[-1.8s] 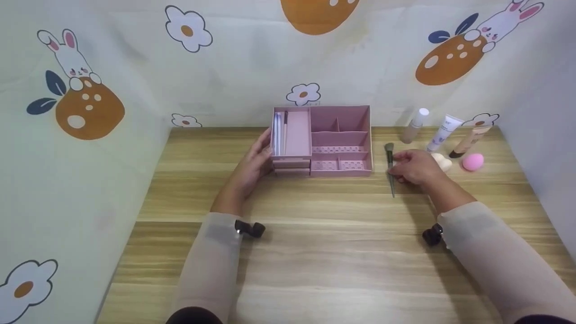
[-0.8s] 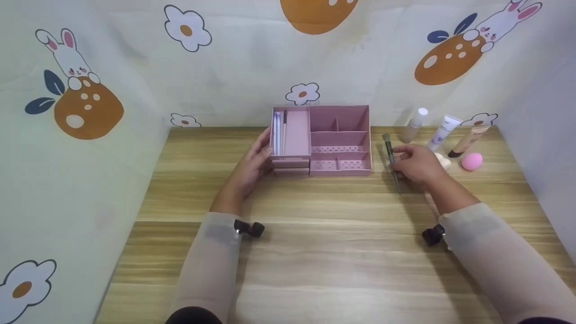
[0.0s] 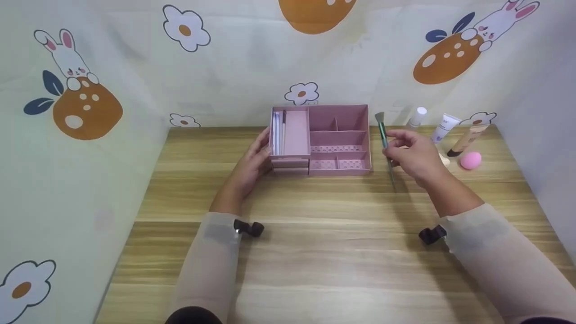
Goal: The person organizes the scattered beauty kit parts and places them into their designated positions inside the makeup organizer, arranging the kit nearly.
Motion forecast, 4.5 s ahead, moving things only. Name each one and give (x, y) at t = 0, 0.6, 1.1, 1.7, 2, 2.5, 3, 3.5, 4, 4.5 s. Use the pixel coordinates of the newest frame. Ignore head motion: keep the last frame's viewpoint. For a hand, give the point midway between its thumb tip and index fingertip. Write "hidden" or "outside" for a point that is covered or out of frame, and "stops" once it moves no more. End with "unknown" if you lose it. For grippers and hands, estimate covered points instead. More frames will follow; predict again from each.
green makeup brush: (386, 149) (360, 147) (332, 144) (304, 126) (302, 121) (298, 124) (296, 133) stops
right hand: (381, 143) (354, 144) (327, 140) (299, 126) (296, 121) (295, 126) (298, 127) (298, 126) (302, 127) (331, 129)

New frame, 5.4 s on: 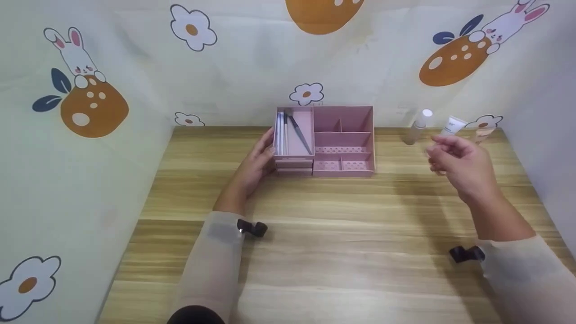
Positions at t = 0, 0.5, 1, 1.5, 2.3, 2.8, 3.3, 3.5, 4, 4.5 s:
pink makeup sponge: (475, 164) (475, 164) (475, 164) (476, 163) (477, 163) (466, 163) (440, 160) (427, 158) (383, 155) (353, 154)
right hand: (424, 147) (473, 157) (485, 162) (474, 165) (471, 164) (462, 166) (437, 163) (424, 161) (382, 158) (353, 157)

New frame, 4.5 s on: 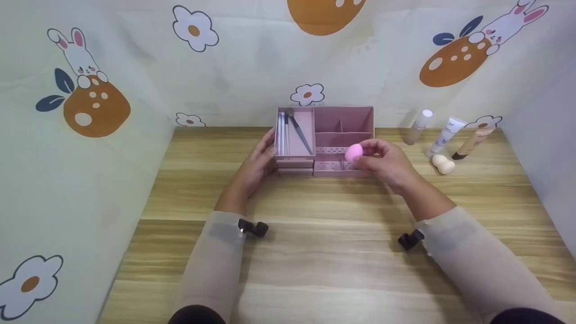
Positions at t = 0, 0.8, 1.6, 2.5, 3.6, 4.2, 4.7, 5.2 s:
pink makeup sponge: (354, 154) (339, 160) (334, 163) stops
right hand: (353, 157) (336, 162) (332, 168) (334, 165) (393, 157) (427, 158) (443, 159) (444, 163)

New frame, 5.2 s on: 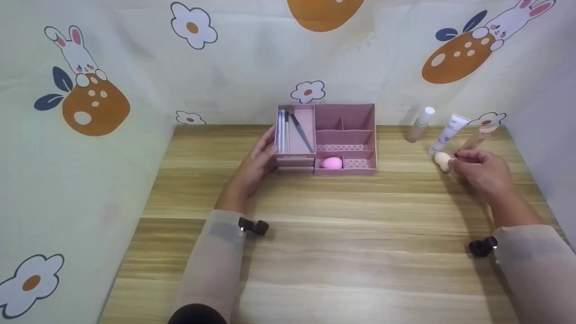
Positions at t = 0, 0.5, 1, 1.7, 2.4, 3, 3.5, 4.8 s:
beige makeup sponge: (444, 162) (444, 164) (436, 163) (412, 159) (383, 156) (363, 154) (354, 160) (353, 161)
right hand: (447, 161) (441, 165) (435, 164) (414, 160) (386, 158) (365, 158) (357, 163) (356, 164)

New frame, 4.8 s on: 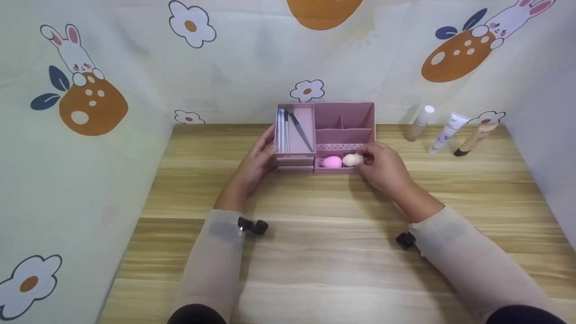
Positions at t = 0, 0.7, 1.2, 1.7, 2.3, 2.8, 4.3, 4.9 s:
tan BB cream tube with black cap: (474, 140) (474, 140) (474, 140) (474, 140) (474, 140) (474, 140) (472, 146) (468, 152)
right hand: (355, 163) (357, 160) (386, 153) (430, 149) (491, 138) (491, 130) (475, 133) (473, 138)

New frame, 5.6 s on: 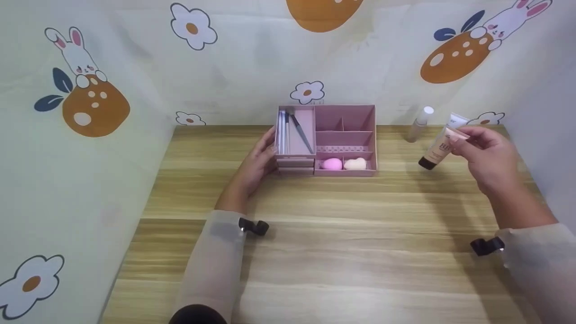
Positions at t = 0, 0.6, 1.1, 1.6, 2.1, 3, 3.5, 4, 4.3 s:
tan BB cream tube with black cap: (441, 148) (400, 132) (360, 117) (336, 112) (327, 118) (322, 123) stops
right hand: (447, 138) (405, 119) (363, 102) (336, 99) (325, 105) (321, 116) (323, 117) (350, 117) (376, 122)

